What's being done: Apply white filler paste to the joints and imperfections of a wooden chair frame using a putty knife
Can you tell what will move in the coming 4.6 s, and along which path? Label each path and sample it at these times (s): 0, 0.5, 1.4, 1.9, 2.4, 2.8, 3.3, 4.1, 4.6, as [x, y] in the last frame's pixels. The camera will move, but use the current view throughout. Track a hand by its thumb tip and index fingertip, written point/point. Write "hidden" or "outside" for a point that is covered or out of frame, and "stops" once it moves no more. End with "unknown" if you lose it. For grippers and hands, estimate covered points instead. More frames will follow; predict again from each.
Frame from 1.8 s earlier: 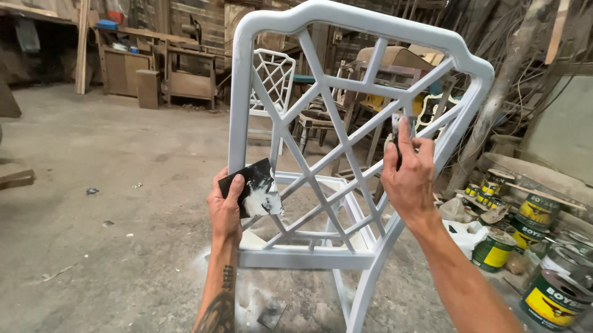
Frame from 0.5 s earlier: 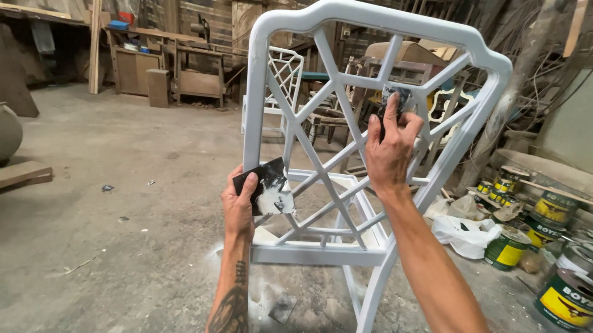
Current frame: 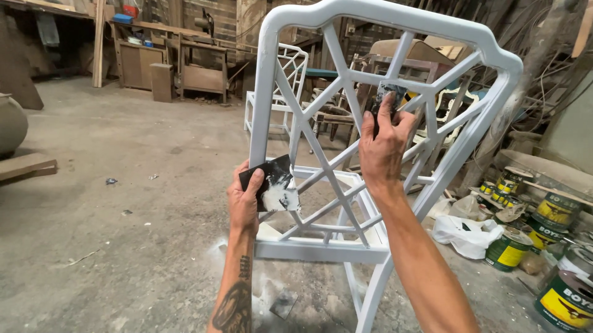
small putty knife: [387, 102] [390, 109] [379, 101] [411, 109] [406, 101] [357, 99] [393, 128] [381, 201] [370, 215]
black scraper plate with white filler: [271, 186] [271, 187] [270, 187] [270, 188] [272, 187] [270, 188] [264, 172] [322, 197] [329, 201]
left hand: [260, 169]/[259, 168] [260, 170]/[259, 169] [260, 172]/[261, 172] [259, 170]/[258, 168] [261, 171]/[257, 165] [260, 172]/[259, 170] [251, 161]/[244, 152] [317, 179]/[321, 169] [325, 183]/[330, 176]
right hand: [368, 115]/[387, 94] [373, 120]/[391, 99] [365, 105]/[382, 91] [402, 114]/[416, 101] [390, 107]/[404, 96] [345, 107]/[358, 93] [391, 151]/[390, 122] [383, 224]/[371, 196] [388, 232]/[362, 212]

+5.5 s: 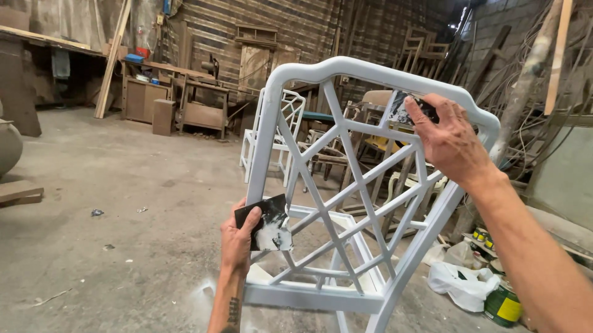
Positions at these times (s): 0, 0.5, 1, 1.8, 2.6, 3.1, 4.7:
small putty knife: [415, 110] [416, 118] [408, 120] [401, 113] [391, 139] [405, 123] hidden
black scraper plate with white filler: [265, 225] [262, 225] [262, 225] [261, 225] [261, 224] [261, 224] [292, 277]
left hand: [257, 209]/[255, 197] [254, 210]/[253, 199] [253, 210]/[252, 198] [254, 206]/[251, 199] [253, 206]/[250, 200] [252, 206]/[249, 199] [275, 257]/[274, 254]
right hand: [418, 127]/[406, 98] [422, 135]/[411, 106] [413, 137]/[399, 112] [387, 121]/[397, 99] [377, 151]/[383, 127] [396, 134]/[405, 114] [285, 294]/[274, 276]

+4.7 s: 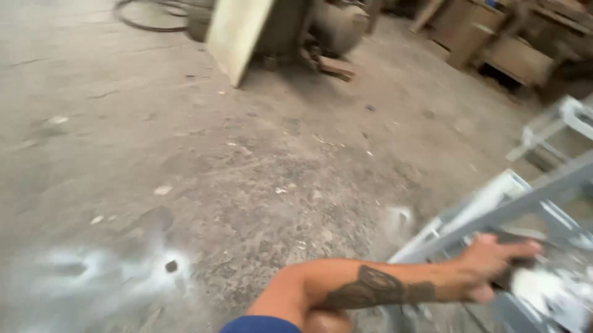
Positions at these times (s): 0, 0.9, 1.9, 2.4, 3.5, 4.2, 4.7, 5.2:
black scraper plate with white filler: [542, 277] [529, 328] outside outside [551, 328] [564, 289] [554, 298] [552, 224]
left hand: [540, 243]/[538, 240] [550, 313]/[541, 302] outside outside [561, 314]/[569, 304] [574, 279]/[585, 268] [567, 285]/[580, 282] [561, 204]/[544, 212]
right hand: [524, 282]/[526, 257] outside outside outside outside outside outside/[590, 329] outside

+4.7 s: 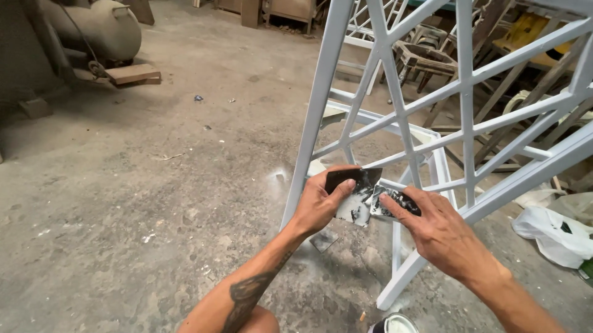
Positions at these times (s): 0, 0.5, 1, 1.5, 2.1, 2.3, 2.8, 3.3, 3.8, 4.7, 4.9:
small putty knife: [394, 203] [453, 125] outside outside outside outside outside outside outside outside outside
black scraper plate with white filler: [353, 193] [325, 142] [319, 128] [321, 130] stops
left hand: [353, 180]/[360, 171] [320, 125]/[317, 135] [313, 103]/[326, 101] [318, 106]/[324, 109] [317, 108]/[324, 107] [318, 108]/[326, 109] [319, 109]/[326, 106] [323, 111]/[321, 118] stops
right hand: [418, 220]/[383, 196] [469, 146]/[446, 116] outside outside outside outside [502, 7]/outside outside outside outside [440, 11]/outside

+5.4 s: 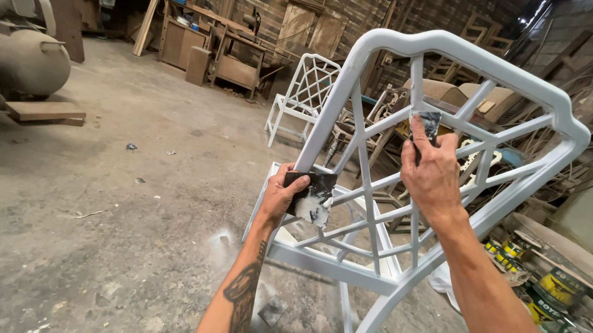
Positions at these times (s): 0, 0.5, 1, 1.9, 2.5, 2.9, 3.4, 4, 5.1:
small putty knife: [424, 130] [365, 216] [439, 102] [423, 135] [429, 125] [427, 89] [427, 159] [334, 287] [312, 322]
black scraper plate with white filler: [309, 197] [319, 194] [301, 170] [309, 184] [310, 186] [311, 185] [292, 180] [289, 258] [249, 256]
left hand: [313, 179]/[309, 185] [308, 175]/[309, 173] [294, 150]/[295, 145] [309, 160]/[311, 157] [310, 160]/[312, 161] [311, 161]/[312, 159] [277, 164]/[281, 158] [283, 247]/[270, 248] [245, 240]/[243, 244]
right hand: [409, 144]/[412, 119] [363, 244]/[352, 212] [423, 121]/[425, 94] [409, 148]/[417, 122] [430, 127]/[415, 136] [429, 97]/[417, 107] [430, 166]/[424, 177] [337, 294]/[331, 301] outside/[308, 303]

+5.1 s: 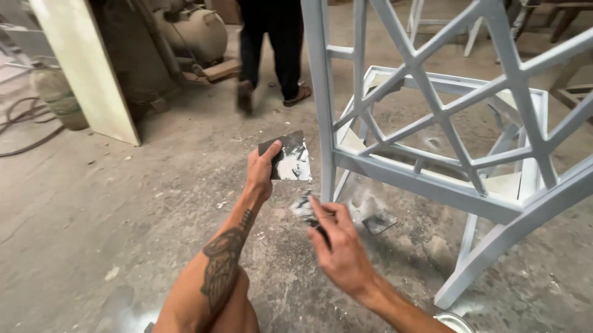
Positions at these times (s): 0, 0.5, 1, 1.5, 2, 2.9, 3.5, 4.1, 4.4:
small putty knife: [310, 215] [256, 318] [264, 298] [248, 279] [270, 233] [301, 190] [316, 197] [318, 51] [321, 19]
black scraper plate with white filler: [286, 158] [263, 143] [242, 178] [285, 205] [275, 206] [267, 173] [279, 158] [317, 128] [316, 134]
left hand: [279, 143]/[280, 147] [255, 127]/[253, 134] [238, 160]/[233, 167] [287, 192]/[288, 192] [268, 194]/[269, 193] [264, 168]/[265, 158] [273, 156]/[277, 144] [307, 104]/[324, 95] [314, 112]/[315, 121]
right hand: [306, 233]/[311, 198] outside/[260, 302] [278, 332]/[262, 275] [260, 306]/[248, 254] [269, 248]/[264, 216] [293, 200]/[297, 185] [311, 204]/[308, 189] [301, 65]/[332, 25] [305, 25]/[330, 25]

